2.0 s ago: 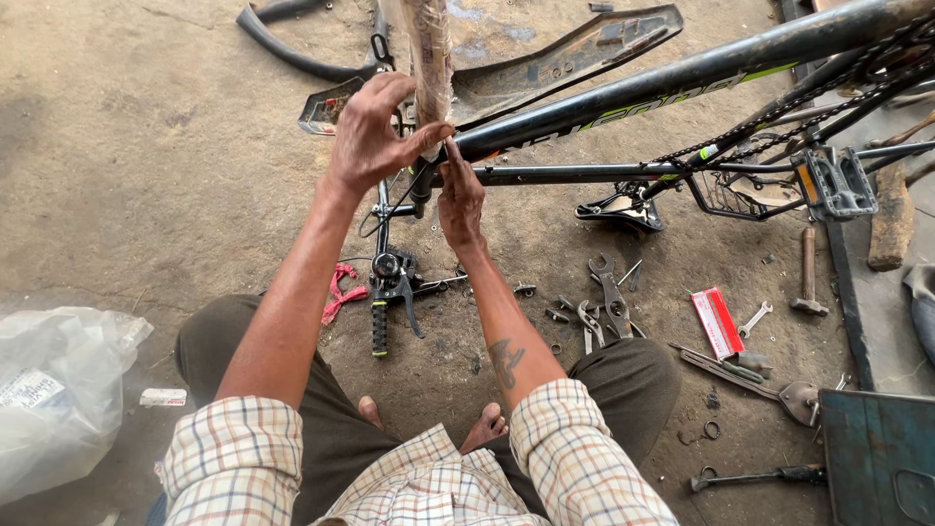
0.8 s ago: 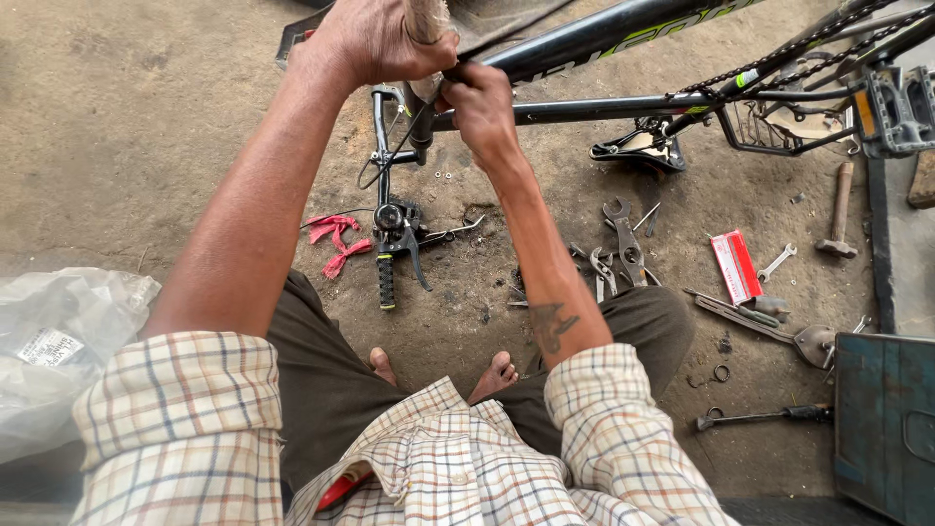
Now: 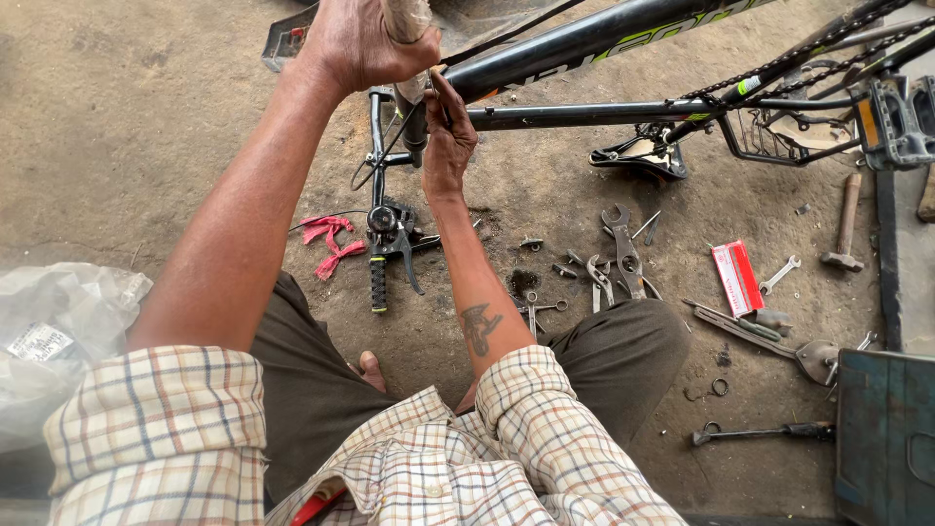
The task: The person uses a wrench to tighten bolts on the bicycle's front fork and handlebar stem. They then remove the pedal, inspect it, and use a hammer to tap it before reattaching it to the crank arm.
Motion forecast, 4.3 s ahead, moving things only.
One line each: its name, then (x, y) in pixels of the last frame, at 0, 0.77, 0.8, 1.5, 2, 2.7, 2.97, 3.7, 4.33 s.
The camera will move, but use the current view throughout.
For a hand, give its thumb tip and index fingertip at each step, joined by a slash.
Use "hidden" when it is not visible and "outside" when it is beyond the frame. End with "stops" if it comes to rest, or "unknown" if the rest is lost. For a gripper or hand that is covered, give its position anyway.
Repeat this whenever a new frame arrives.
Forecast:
small silver wrench: (432, 82) (448, 95) (444, 92) (441, 94) (438, 95) (445, 94) (448, 94) (441, 90) (440, 93)
plastic-wrapped bicycle front fork with handlebar: (408, 23) (413, 20) (410, 17) (413, 18) (411, 21) (425, 15) (429, 18) (424, 23) (418, 20)
left hand: (431, 40)/(413, 25) (426, 35)/(411, 31) (428, 34)/(414, 26) (434, 43)/(407, 46) (436, 42)/(408, 42) (440, 44)/(423, 28) (437, 42)/(425, 35) (447, 52)/(420, 40) (440, 46)/(411, 47)
right hand: (433, 91)/(440, 66) (448, 118)/(445, 89) (445, 118)/(443, 87) (436, 78)/(424, 76) (436, 112)/(439, 81) (433, 89)/(430, 108) (455, 112)/(444, 99) (438, 95)/(443, 69) (438, 108)/(438, 77)

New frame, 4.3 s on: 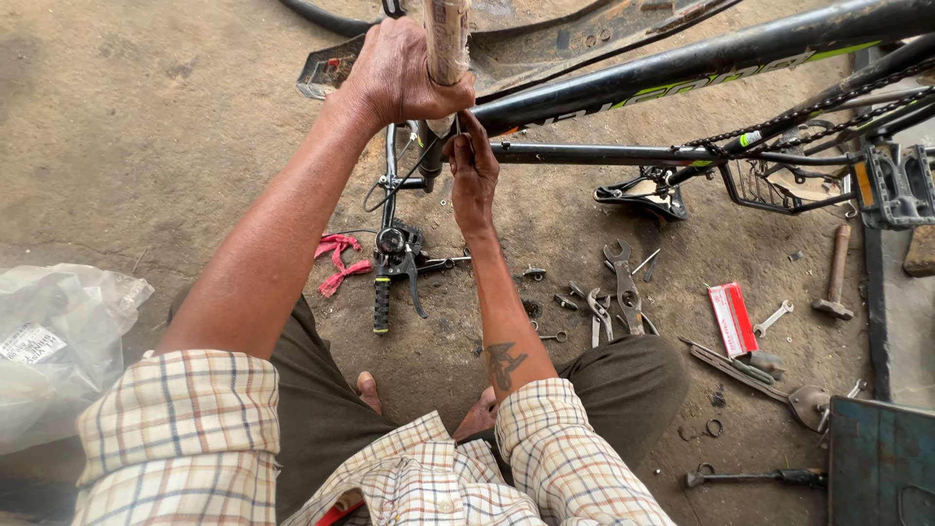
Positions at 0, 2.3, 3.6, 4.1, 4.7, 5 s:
plastic-wrapped bicycle front fork with handlebar: (447, 58) (440, 78) (474, 7) (456, 17) stops
black brake caliper: hidden hidden (404, 15) (407, 19) (410, 25) (412, 37)
left hand: (465, 84)/(437, 82) (459, 79)/(423, 91) (489, 100)/(445, 105) outside outside outside
right hand: (456, 139)/(459, 110) (449, 127)/(455, 101) (471, 136)/(469, 135) (474, 130)/(466, 131) (466, 120)/(459, 122) (467, 120)/(460, 118)

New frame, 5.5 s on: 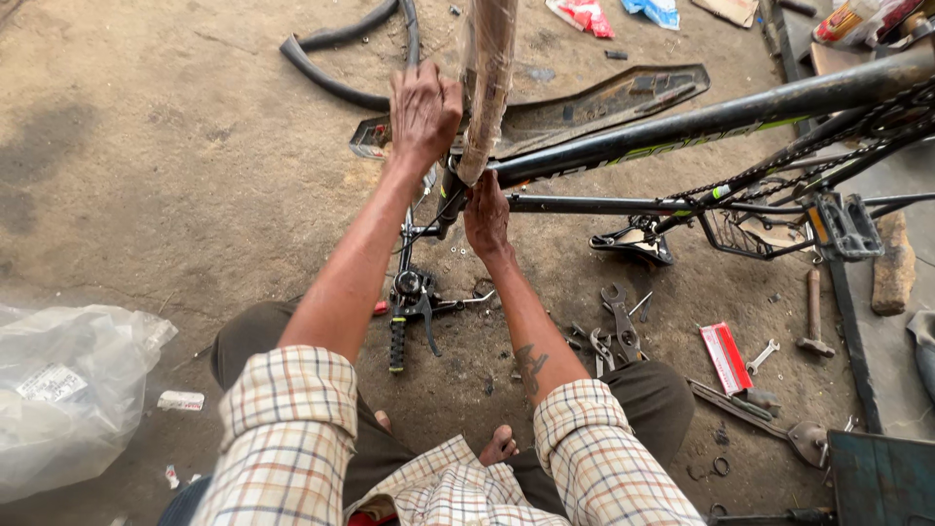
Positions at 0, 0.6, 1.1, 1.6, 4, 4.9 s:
plastic-wrapped bicycle front fork with handlebar: (489, 91) (489, 91) (489, 91) (489, 91) hidden (491, 120)
black brake caliper: (443, 122) (446, 140) (445, 142) hidden hidden (452, 149)
left hand: (450, 68)/(447, 70) (458, 52)/(449, 82) (458, 48)/(447, 70) (454, 45)/(455, 62) unknown
right hand: (477, 171)/(471, 174) (476, 173)/(471, 170) (475, 172)/(468, 168) (479, 168)/(473, 171) (425, 172)/(427, 162) (398, 150)/(409, 149)

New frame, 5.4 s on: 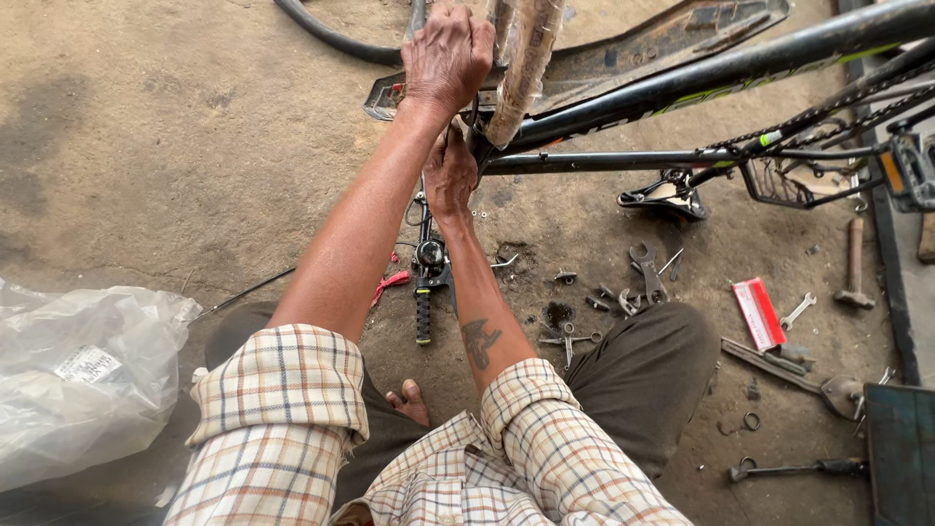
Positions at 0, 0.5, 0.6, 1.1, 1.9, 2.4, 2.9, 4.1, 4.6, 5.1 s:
plastic-wrapped bicycle front fork with handlebar: (527, 64) (542, 61) (544, 58) (546, 60) (546, 62) (539, 69) (528, 74) (514, 82) stops
black brake caliper: (476, 102) (482, 107) (482, 105) (479, 96) (474, 79) (479, 105) hidden (468, 113) stops
left hand: (483, 10)/(471, 22) outside/(492, 37) outside/(495, 32) outside/(488, 3) (468, 20)/(477, 18) (497, 25)/(472, 53) (484, 44)/(469, 19) (467, 7)/(485, 49) (472, 10)/(489, 48) (486, 24)/(491, 55)
right hand: (430, 124)/(443, 108) (434, 119)/(438, 105) (445, 114)/(443, 118) (438, 120)/(436, 111) (442, 113)/(437, 124) (454, 134)/(434, 147) (458, 129)/(440, 150) (457, 125)/(441, 132) (456, 113)/(440, 129) (398, 113)/(400, 133)

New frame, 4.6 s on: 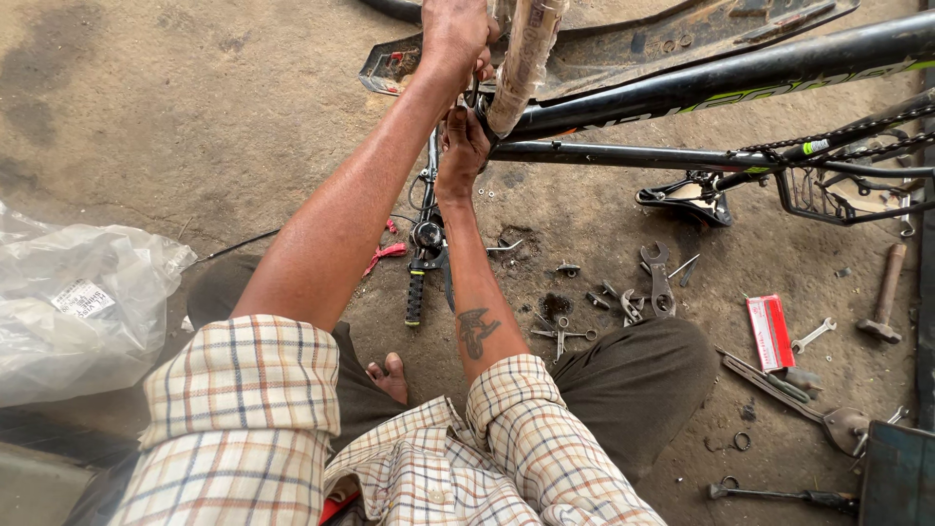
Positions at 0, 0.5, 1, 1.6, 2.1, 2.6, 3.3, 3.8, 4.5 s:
small silver wrench: (462, 104) hidden hidden hidden (461, 124) hidden hidden hidden hidden
left hand: outside/(506, 10) outside/(507, 18) outside/(506, 22) outside/(499, 21) (506, 5)/(504, 25) outside/(504, 26) outside/(504, 22) outside/(502, 14) outside/(491, 23)
right hand: (462, 81)/(443, 97) (401, 74)/(402, 97) (444, 106)/(443, 95) (447, 87)/(452, 64) (447, 113)/(455, 95) (448, 95)/(457, 69) (460, 101)/(441, 108) (457, 109)/(447, 122) (473, 110)/(456, 115)

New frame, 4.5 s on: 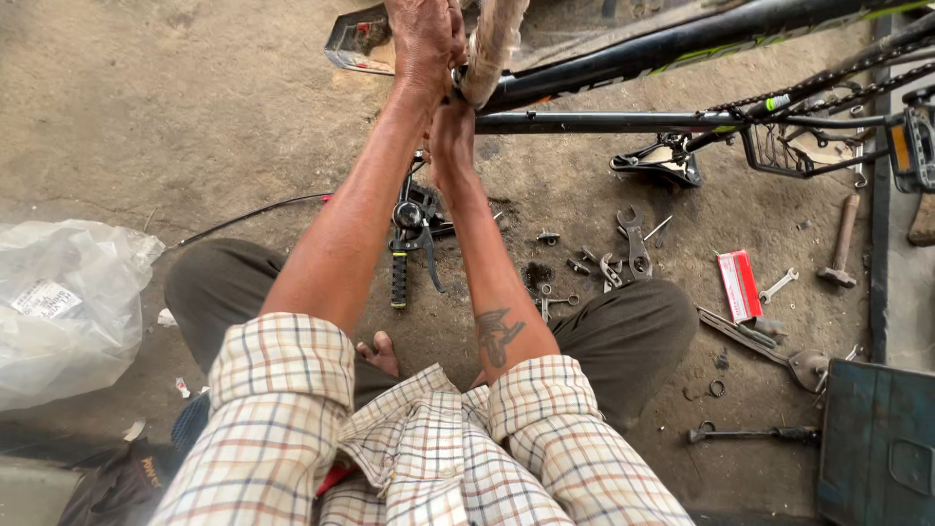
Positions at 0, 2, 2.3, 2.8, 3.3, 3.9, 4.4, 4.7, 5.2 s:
small silver wrench: hidden (423, 139) (446, 186) (471, 182) hidden hidden hidden hidden hidden
plastic-wrapped bicycle front fork with handlebar: (497, 32) (500, 16) outside stops
black brake caliper: hidden (448, 50) (445, 35) (441, 33) (437, 12) (463, 31) (449, 42) stops
right hand: (446, 78)/(428, 84) (422, 165)/(418, 149) (450, 203)/(445, 187) (472, 199)/(472, 182) (547, 60)/(556, 25) (502, 29)/(498, 10) (501, 26)/(491, 15) stops

